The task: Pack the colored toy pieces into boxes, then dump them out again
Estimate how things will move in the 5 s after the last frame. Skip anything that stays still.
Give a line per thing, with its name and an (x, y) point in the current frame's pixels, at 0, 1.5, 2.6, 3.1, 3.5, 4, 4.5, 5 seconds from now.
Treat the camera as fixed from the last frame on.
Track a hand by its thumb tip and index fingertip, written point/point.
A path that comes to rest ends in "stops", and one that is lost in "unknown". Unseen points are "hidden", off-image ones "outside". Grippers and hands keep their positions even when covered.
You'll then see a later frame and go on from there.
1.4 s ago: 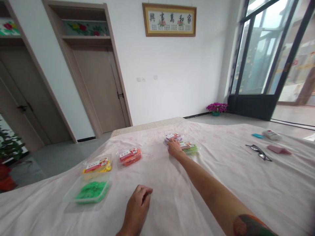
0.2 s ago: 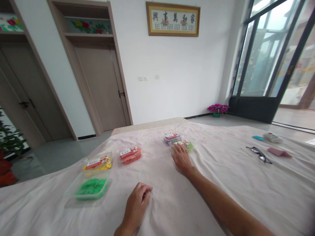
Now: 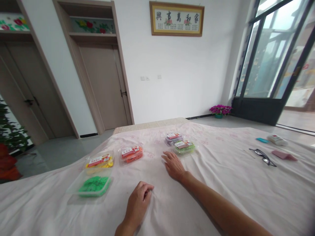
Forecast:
clear box of red pieces: (131, 155) (152, 148) (156, 145) stops
clear box base for yellow pieces: (100, 164) (100, 164) (99, 164) (135, 166) (141, 165) (156, 161) (156, 161) (161, 158)
clear lid with red and white label: (99, 159) (99, 159) (99, 160) (135, 160) (140, 159) (155, 156) (155, 156) (160, 154)
bunch of yellow snowflake pieces: (102, 165) (102, 165) (97, 167) (133, 168) (142, 167) (157, 163) (157, 163) (162, 161)
left hand: (149, 192)/(155, 190) (144, 189)/(150, 185) (114, 166)/(115, 166) (147, 169)/(151, 162) (138, 171)/(131, 159) (153, 167)/(145, 154) (149, 168)/(145, 147) (158, 166)/(152, 148)
right hand: (167, 163)/(161, 157) (164, 153)/(159, 149) (164, 165)/(162, 163) (165, 163)/(163, 162) (167, 161)/(164, 156) (181, 156)/(180, 148) (179, 157)/(177, 149) (179, 154)/(174, 149)

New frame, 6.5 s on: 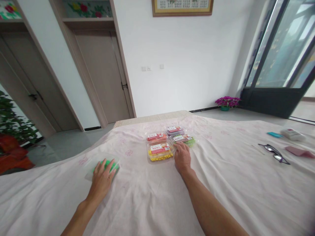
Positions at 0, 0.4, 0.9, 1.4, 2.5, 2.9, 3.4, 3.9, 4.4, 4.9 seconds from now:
clear box base for yellow pieces: (160, 154) (160, 154) (160, 154) (160, 154) (160, 154) (160, 154) (160, 154) (160, 154) (158, 154) (147, 170)
clear lid with red and white label: (159, 149) (159, 149) (159, 149) (159, 149) (159, 149) (159, 149) (159, 149) (159, 149) (159, 148) (148, 164)
bunch of yellow snowflake pieces: (160, 156) (160, 156) (160, 156) (160, 156) (160, 156) (160, 156) (160, 156) (160, 156) (156, 157) (144, 173)
open clear box of bright green pieces: (114, 167) (138, 154) (139, 149) (135, 152) stops
right hand: (179, 150)/(173, 145) (179, 150)/(174, 145) (179, 151)/(173, 145) (175, 157)/(166, 154) (152, 190)/(150, 180) (153, 189)/(151, 180) (154, 188)/(151, 180) (153, 180)/(151, 179) (160, 158)/(158, 155) (145, 179)/(146, 176)

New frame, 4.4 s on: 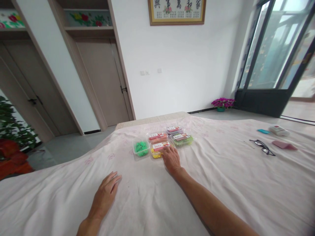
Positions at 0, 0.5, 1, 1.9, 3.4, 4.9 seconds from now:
clear box base for yellow pieces: (160, 151) (151, 166) (141, 176) (134, 175) (143, 183) (139, 177)
clear lid with red and white label: (160, 146) (151, 160) (140, 170) (133, 168) (142, 177) (138, 168)
bunch of yellow snowflake pieces: (158, 154) (148, 168) (141, 178) (134, 177) (143, 184) (138, 179)
left hand: (116, 183)/(121, 178) (134, 184)/(129, 168) (138, 185)/(131, 166) (127, 177)/(119, 165) (132, 186)/(131, 177) (139, 179)/(135, 172)
right hand: (162, 154)/(160, 152) (150, 172)/(150, 170) (151, 169)/(147, 162) (151, 172)/(147, 166) (151, 165)/(148, 161) (141, 177)/(142, 176)

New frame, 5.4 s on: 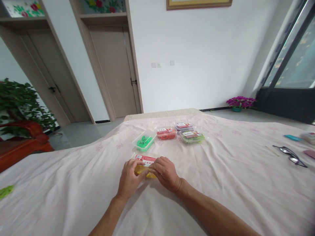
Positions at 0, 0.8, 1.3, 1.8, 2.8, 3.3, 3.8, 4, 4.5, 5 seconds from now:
clear box base for yellow pieces: (146, 169) (147, 170) (146, 171) (147, 172) (150, 173) (156, 160) (154, 164) (156, 159) (152, 168) (149, 165)
clear lid with red and white label: (146, 161) (147, 163) (146, 162) (146, 162) (122, 149) (113, 150) (120, 149) (118, 148) (133, 147) (144, 156)
bunch of yellow snowflake pieces: (146, 171) (148, 173) (145, 173) (146, 173) (148, 172) (154, 158) (153, 176) stops
left hand: (148, 170)/(144, 165) (139, 171)/(142, 160) (136, 171)/(139, 157) (136, 170)/(135, 155) (118, 161)/(119, 157) (113, 162)/(112, 158) (117, 162)/(116, 157) (115, 162)/(114, 157) (124, 166)/(124, 158) (135, 161)/(132, 155)
right hand: (150, 171)/(150, 169) (148, 172)/(149, 170) (148, 172)/(149, 166) (155, 161)/(150, 156) (158, 161)/(157, 154) (161, 151)/(158, 150) (163, 158)/(150, 154) (166, 155)/(154, 150) (158, 155)/(156, 151) (162, 149)/(159, 150)

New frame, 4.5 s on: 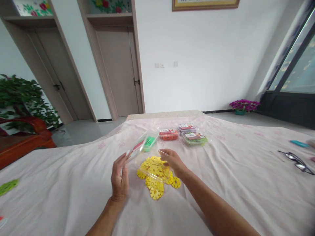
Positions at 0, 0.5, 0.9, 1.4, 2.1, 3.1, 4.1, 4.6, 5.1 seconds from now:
clear box base for yellow pieces: (155, 168) (151, 166) (156, 164) (155, 166) (148, 165) (138, 166) (53, 180) (55, 179) (58, 179)
clear lid with red and white label: (136, 147) (146, 157) (155, 159) (154, 161) (147, 162) (135, 160) (50, 177) (52, 177) (56, 176)
left hand: (127, 165)/(127, 157) (138, 161)/(135, 155) (151, 167)/(151, 163) (149, 166)/(148, 161) (130, 160)/(133, 150) (138, 163)/(137, 156) (67, 171)/(52, 186) unknown
right hand: (161, 156)/(159, 152) (165, 150)/(162, 151) (169, 151)/(164, 147) (168, 152)/(164, 148) (164, 156)/(159, 153) (167, 154)/(159, 152) (173, 155)/(169, 151) (193, 146)/(192, 139) (189, 145)/(189, 142)

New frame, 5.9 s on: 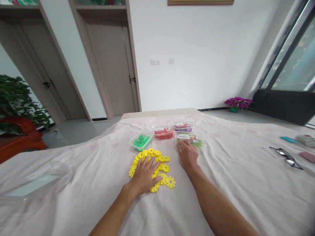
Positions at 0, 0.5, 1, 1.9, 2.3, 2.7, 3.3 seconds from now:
bunch of yellow snowflake pieces: (152, 170) (151, 170) (151, 172) (152, 177) stops
lidded clear box of light green pieces: (189, 141) (181, 142) (175, 146) (165, 149) (162, 154) (159, 167) (159, 182)
left hand: (162, 178)/(161, 163) (161, 177)/(160, 163) (163, 183)/(162, 164) (155, 172)/(154, 159) (151, 165)/(151, 156) (143, 160)/(145, 153) (147, 160)/(152, 156)
right hand: (179, 145)/(178, 145) (189, 141)/(190, 136) (189, 145)/(189, 139) (179, 142)/(178, 139) (174, 143)/(173, 142) (166, 148)/(165, 148) (160, 154)/(160, 154)

